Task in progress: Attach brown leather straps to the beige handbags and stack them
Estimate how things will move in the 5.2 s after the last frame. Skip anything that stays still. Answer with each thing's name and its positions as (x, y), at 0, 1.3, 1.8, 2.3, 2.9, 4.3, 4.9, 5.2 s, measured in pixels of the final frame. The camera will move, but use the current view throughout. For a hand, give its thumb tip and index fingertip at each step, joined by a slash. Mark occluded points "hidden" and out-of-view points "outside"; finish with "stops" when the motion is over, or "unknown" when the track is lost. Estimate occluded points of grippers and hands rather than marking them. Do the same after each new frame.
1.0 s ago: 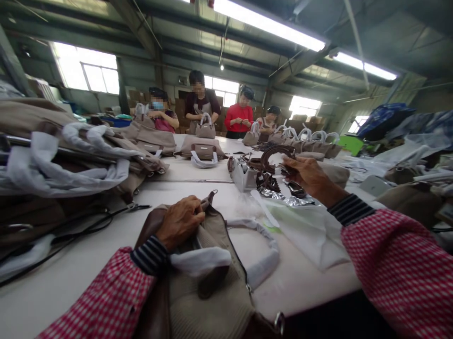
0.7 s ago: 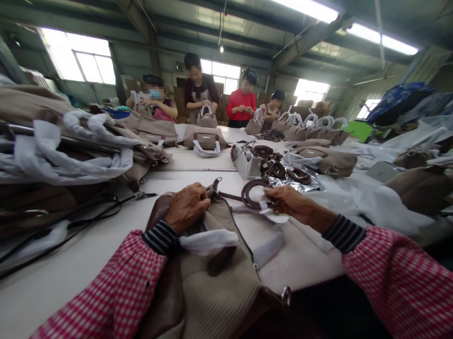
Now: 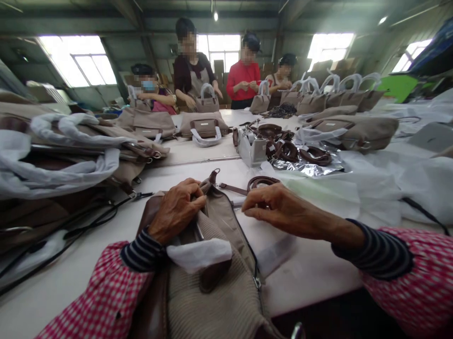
coiled brown leather strap: (262, 186) (262, 186) (262, 186) (265, 190) (261, 189) (253, 191) (248, 215) (246, 215)
right hand: (246, 211)/(245, 217) (311, 208)/(315, 214) (305, 198)/(306, 207) (292, 201)/(285, 208) (278, 203)/(279, 209) (223, 207)/(226, 211) (216, 205)/(219, 209) (213, 206)/(218, 210)

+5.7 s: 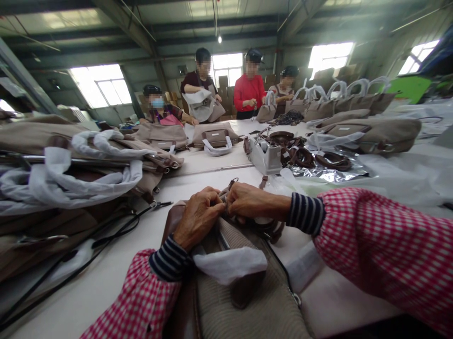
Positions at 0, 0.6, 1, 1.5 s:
coiled brown leather strap: (268, 224) (261, 231) (260, 230) (264, 213)
left hand: (222, 207)/(223, 215) (219, 211)/(221, 217) (224, 204)/(220, 217) (212, 215)/(223, 218)
right hand: (232, 213)/(237, 217) (226, 219)/(229, 222) (228, 216)/(229, 219) (230, 218)/(227, 225)

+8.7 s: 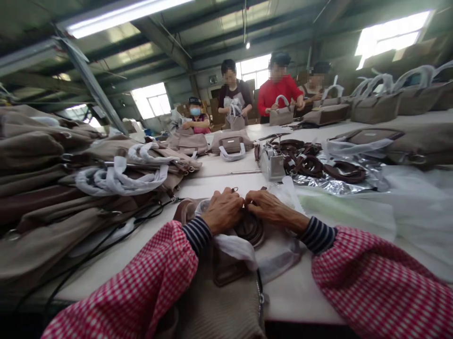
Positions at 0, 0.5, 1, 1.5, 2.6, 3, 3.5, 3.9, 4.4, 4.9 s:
beige handbag with brown base and wrapped handles: (219, 268) (215, 262) (214, 262) (215, 262) (217, 258) (218, 257) (217, 266) (217, 263) (218, 263) (213, 263)
coiled brown leather strap: (248, 226) (240, 215) (243, 218) (238, 213) (233, 214) (234, 213) (233, 203) (229, 199) (229, 204) (231, 205)
left hand: (241, 214)/(239, 212) (232, 204)/(231, 204) (230, 202)/(234, 204) (230, 203)/(234, 207) unknown
right hand: (251, 207)/(246, 210) (247, 194)/(241, 192) (246, 198)/(249, 198) (250, 203)/(252, 208) (237, 213)/(240, 211) (240, 217)/(238, 219) (239, 202)/(243, 206) (224, 196)/(234, 202) (224, 202)/(225, 209) (228, 201)/(231, 202)

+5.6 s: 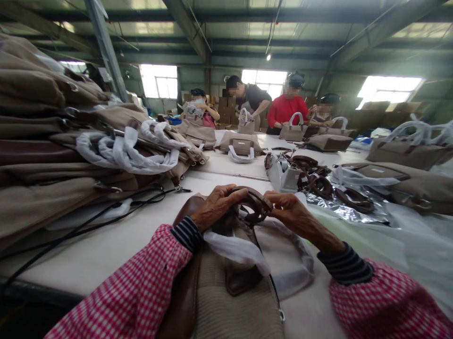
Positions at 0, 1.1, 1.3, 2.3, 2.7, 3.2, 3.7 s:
beige handbag with brown base and wrapped handles: (228, 271) (229, 267) (229, 268) (230, 271) (226, 270) (225, 270) (234, 282)
coiled brown leather strap: (252, 204) (250, 204) (250, 204) (255, 206) (257, 210) (257, 219) (258, 225)
left hand: (249, 191)/(249, 200) (246, 185)/(244, 200) (245, 185)/(244, 200) (250, 203)/(250, 201) (253, 204)/(248, 205) (254, 203)/(250, 204) (249, 259)/(273, 270)
right hand: (259, 209)/(263, 217) (248, 214)/(244, 204) (255, 210)/(249, 205) (254, 212)/(255, 205) (255, 216)/(252, 208) (257, 228)/(252, 217) (259, 229)/(255, 206)

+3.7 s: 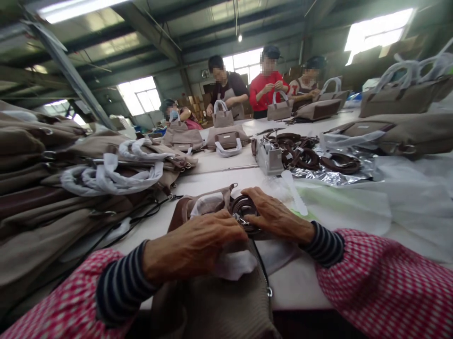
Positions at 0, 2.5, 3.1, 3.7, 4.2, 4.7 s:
beige handbag with brown base and wrapped handles: (216, 268) (186, 279) (186, 272) (201, 264) (204, 256) (223, 245)
coiled brown leather strap: (245, 212) (227, 220) (227, 220) hidden hidden hidden
left hand: (229, 245)/(253, 250) (212, 252)/(205, 251) (216, 239)/(196, 257) (227, 225)/(212, 238) (216, 203)/(218, 188) (205, 204)/(206, 193)
right hand: (246, 215)/(240, 195) (231, 231)/(223, 212) (231, 233)/(222, 215) unknown

